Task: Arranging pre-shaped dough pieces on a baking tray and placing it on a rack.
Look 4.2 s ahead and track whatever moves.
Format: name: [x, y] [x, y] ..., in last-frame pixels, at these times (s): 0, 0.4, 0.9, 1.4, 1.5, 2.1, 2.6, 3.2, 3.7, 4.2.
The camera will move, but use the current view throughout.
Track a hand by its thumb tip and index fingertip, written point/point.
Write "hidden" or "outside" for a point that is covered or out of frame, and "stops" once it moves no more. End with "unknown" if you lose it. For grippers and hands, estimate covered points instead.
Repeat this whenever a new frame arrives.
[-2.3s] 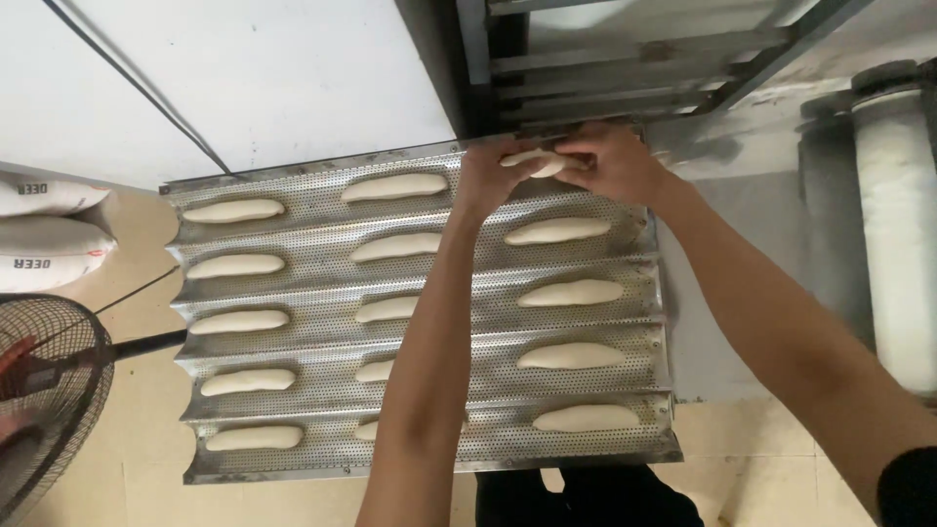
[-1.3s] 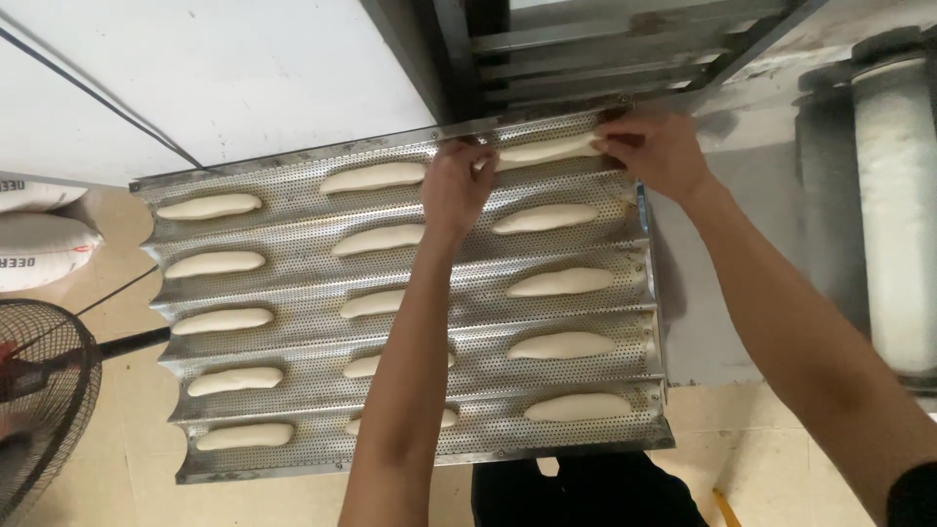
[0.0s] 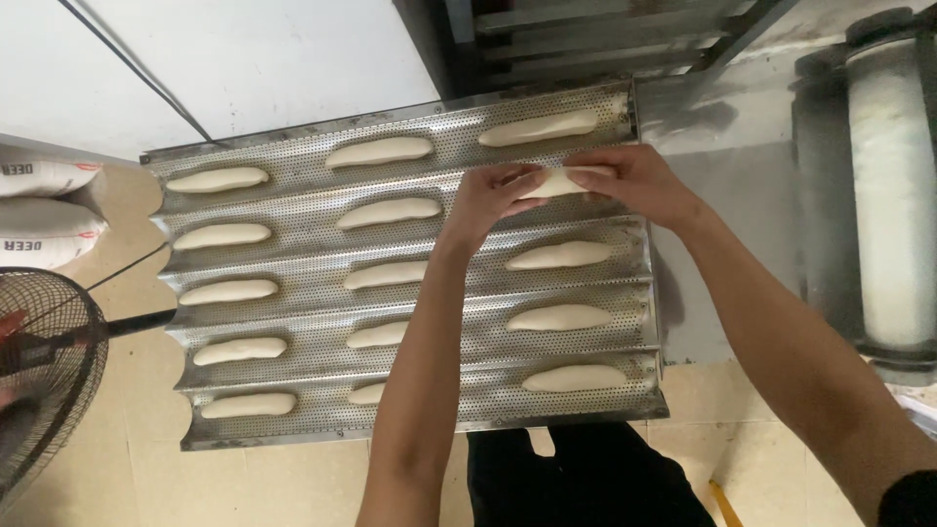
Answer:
oblong dough piece: [559, 255] [559, 255] [541, 250] [575, 240] [585, 235] [572, 254] [556, 278] stops
oblong dough piece: [558, 318] [558, 318] [558, 318] [558, 318] [558, 318] [558, 318] [548, 329] [559, 320] [564, 310] [562, 290]
oblong dough piece: [574, 379] [574, 379] [574, 379] [574, 379] [574, 379] [574, 379] [574, 379] [574, 379] [574, 379] [550, 365]
left hand: [536, 172]/[538, 166] [516, 196]/[495, 186] [522, 220]/[520, 212] [567, 229]/[566, 227] [563, 224]/[568, 219] [523, 251]/[513, 248] [519, 291]/[519, 278] [556, 315]/[551, 294] [523, 308]/[511, 300] [518, 333]/[513, 317]
right hand: [580, 176]/[569, 160] [596, 188]/[606, 165] [540, 264]/[525, 248] [601, 253]/[589, 223] [605, 247]/[593, 218] [618, 247]/[618, 230] [546, 325]/[533, 305] [589, 322]/[580, 291] [615, 299]/[618, 282] [545, 367]/[538, 347]

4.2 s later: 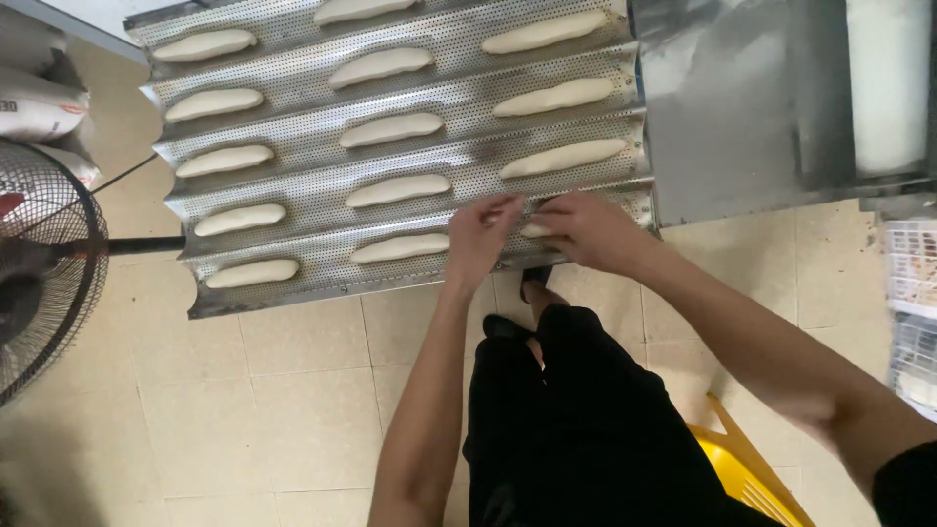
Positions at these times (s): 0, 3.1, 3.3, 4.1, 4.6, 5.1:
perforated metal baguette tray: hidden outside outside outside [378, 365] [409, 287]
oblong dough piece: hidden hidden hidden outside [103, 280] [165, 182]
oblong dough piece: hidden hidden hidden outside [117, 346] [175, 246]
oblong dough piece: hidden hidden hidden outside [132, 421] [185, 313]
oblong dough piece: hidden hidden hidden outside [154, 472] [199, 368]
oblong dough piece: hidden hidden hidden outside [186, 521] [221, 421]
oblong dough piece: hidden hidden hidden outside [280, 244] [332, 160]
oblong dough piece: hidden hidden hidden outside [313, 310] [355, 225]
oblong dough piece: hidden hidden hidden outside [337, 372] [372, 287]
oblong dough piece: hidden hidden hidden outside [364, 423] [389, 341]
oblong dough piece: hidden hidden hidden outside [362, 521] [382, 424]
oblong dough piece: hidden hidden hidden outside [462, 211] [507, 139]
oblong dough piece: hidden hidden hidden outside [500, 271] [535, 204]
oblong dough piece: hidden hidden hidden outside [522, 331] [546, 264]
oblong dough piece: hidden hidden hidden [347, 525] [555, 397] [567, 329]
oblong dough piece: hidden hidden hidden outside outside [553, 461]
left hand: [520, 203]/[513, 195] outside outside outside [255, 502]/[257, 488] [281, 401]/[280, 391]
right hand: [548, 239]/[539, 220] outside outside unknown

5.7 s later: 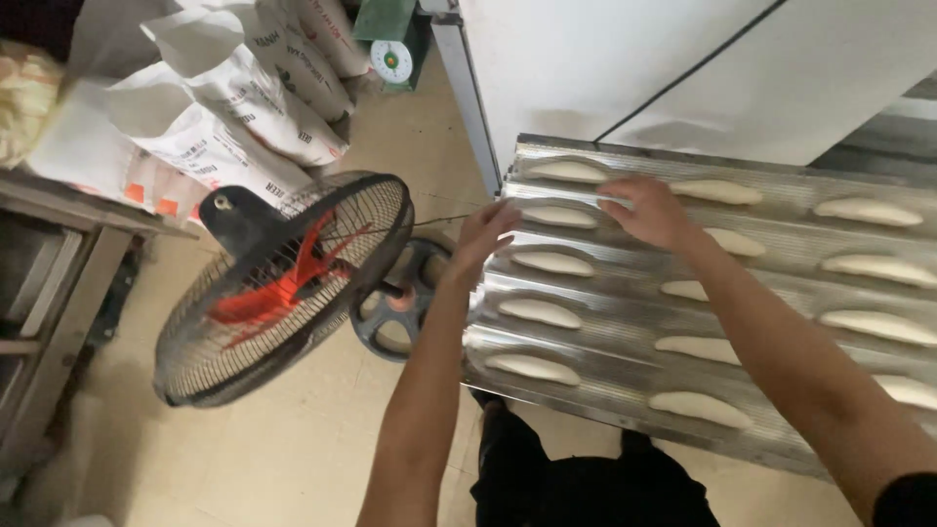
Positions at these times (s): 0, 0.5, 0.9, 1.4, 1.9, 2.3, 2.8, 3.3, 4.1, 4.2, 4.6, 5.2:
oblong dough piece: [565, 171] [557, 186] [551, 166] [562, 170] [539, 160] stops
oblong dough piece: [558, 215] [558, 215] [558, 215] [558, 215] [519, 204] [518, 202] [523, 180] [523, 190] [513, 192] stops
oblong dough piece: [553, 262] [553, 262] [553, 262] [553, 262] [553, 262] [553, 262] [553, 262] [553, 262] [517, 249] [515, 250] [522, 238] [503, 234]
oblong dough piece: [845, 450] [804, 411] [770, 378] stops
left hand: [511, 209]/[512, 205] [557, 161]/[562, 177] [555, 166]/[555, 165] [542, 175]/[531, 172] [512, 187]/[513, 188] [530, 217]/[530, 216] [513, 196]/[518, 198] [506, 209]/[499, 204] [530, 254]/[535, 263] [535, 268]/[535, 265] [527, 248]/[533, 249] [505, 247]/[498, 241]
right hand: [605, 208]/[599, 192] [553, 198]/[553, 183] [574, 186]/[578, 165] [595, 187]/[605, 176] [520, 221]/[515, 209] [541, 230]/[541, 210] [542, 206]/[545, 197] [559, 229]/[562, 214] [532, 283]/[525, 259] [545, 287]/[541, 262] [558, 265]/[560, 252] [573, 269]/[581, 260]

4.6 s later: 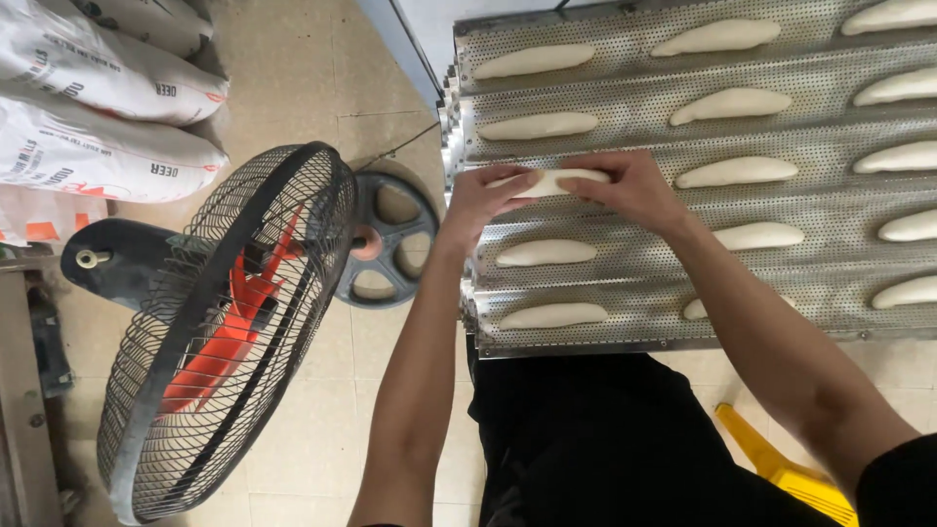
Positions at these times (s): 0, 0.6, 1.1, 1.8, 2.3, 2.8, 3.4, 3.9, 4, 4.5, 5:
oblong dough piece: [556, 181] [539, 184] [534, 76] stops
oblong dough piece: [546, 253] [546, 253] [537, 245] [565, 224] [559, 226] [544, 136] stops
oblong dough piece: [553, 315] [553, 315] [553, 315] [553, 315] [553, 315] [548, 283] [575, 257] [556, 254] [540, 226] stops
oblong dough piece: [716, 37] [716, 37] [716, 37] hidden hidden hidden hidden hidden hidden outside outside
left hand: [527, 174]/[529, 171] [497, 180]/[485, 173] [521, 214]/[520, 213] [524, 205]/[526, 197] [515, 215]/[508, 206] [534, 239]/[536, 236] [542, 226]/[543, 219] [509, 242]/[487, 236] [493, 237]/[472, 233] [619, 3]/[603, 10] outside
right hand: [573, 185]/[566, 166] [589, 183]/[593, 168] [536, 250]/[521, 237] [588, 221]/[582, 197] [605, 222]/[608, 199] [543, 278]/[527, 260] [590, 242]/[582, 220] [610, 240]/[610, 224] [617, 229]/[613, 213] outside outside

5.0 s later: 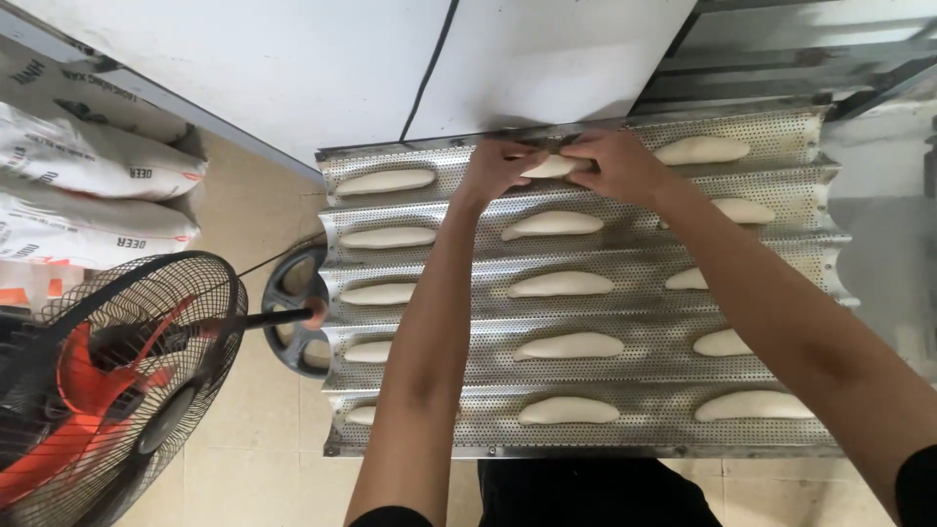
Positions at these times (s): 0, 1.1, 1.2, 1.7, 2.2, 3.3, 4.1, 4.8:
oblong dough piece: [552, 224] [552, 224] [563, 217] [556, 219] [564, 209] [561, 189] stops
oblong dough piece: [561, 284] [561, 284] [561, 284] [561, 284] [561, 284] [561, 269] [553, 270] [563, 242]
oblong dough piece: [568, 346] [568, 346] [568, 346] [568, 346] [568, 346] [568, 346] [568, 346] [580, 329]
left hand: [546, 154]/[540, 155] [496, 144]/[490, 159] [499, 151]/[498, 160] [552, 212]/[544, 209] [528, 207]/[527, 199] [563, 263]/[557, 259] [512, 267]/[493, 264] [568, 302]/[574, 306]
right hand: [566, 185]/[557, 156] [578, 190]/[577, 169] [552, 218]/[546, 198] [568, 236]/[562, 206] [601, 212]/[600, 195] [580, 283]/[572, 256] [604, 270]/[606, 252] [585, 338]/[574, 307]

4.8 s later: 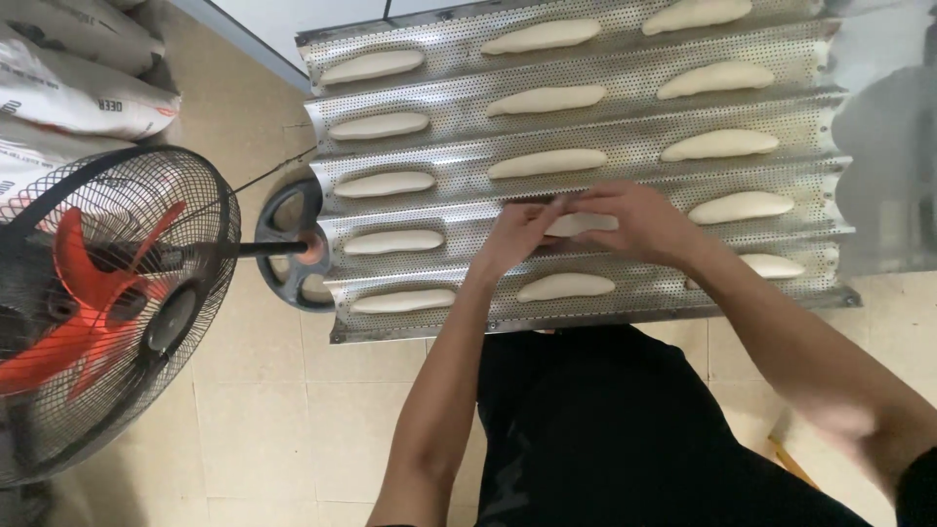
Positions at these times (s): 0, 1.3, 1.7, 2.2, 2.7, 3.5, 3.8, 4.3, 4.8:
oblong dough piece: [577, 224] [552, 187] stops
oblong dough piece: [565, 287] [582, 273] [578, 285] [581, 266] [573, 255] [548, 246] stops
oblong dough piece: [697, 13] hidden hidden hidden hidden outside outside outside outside
left hand: [562, 206]/[568, 214] [506, 199]/[497, 198] [557, 244]/[557, 251] [564, 246]/[564, 228] [532, 250]/[521, 234] outside outside outside outside
right hand: [580, 243]/[569, 212] [582, 255]/[574, 234] [576, 289]/[565, 259] [600, 260]/[590, 230] [618, 256]/[617, 234] outside outside outside outside

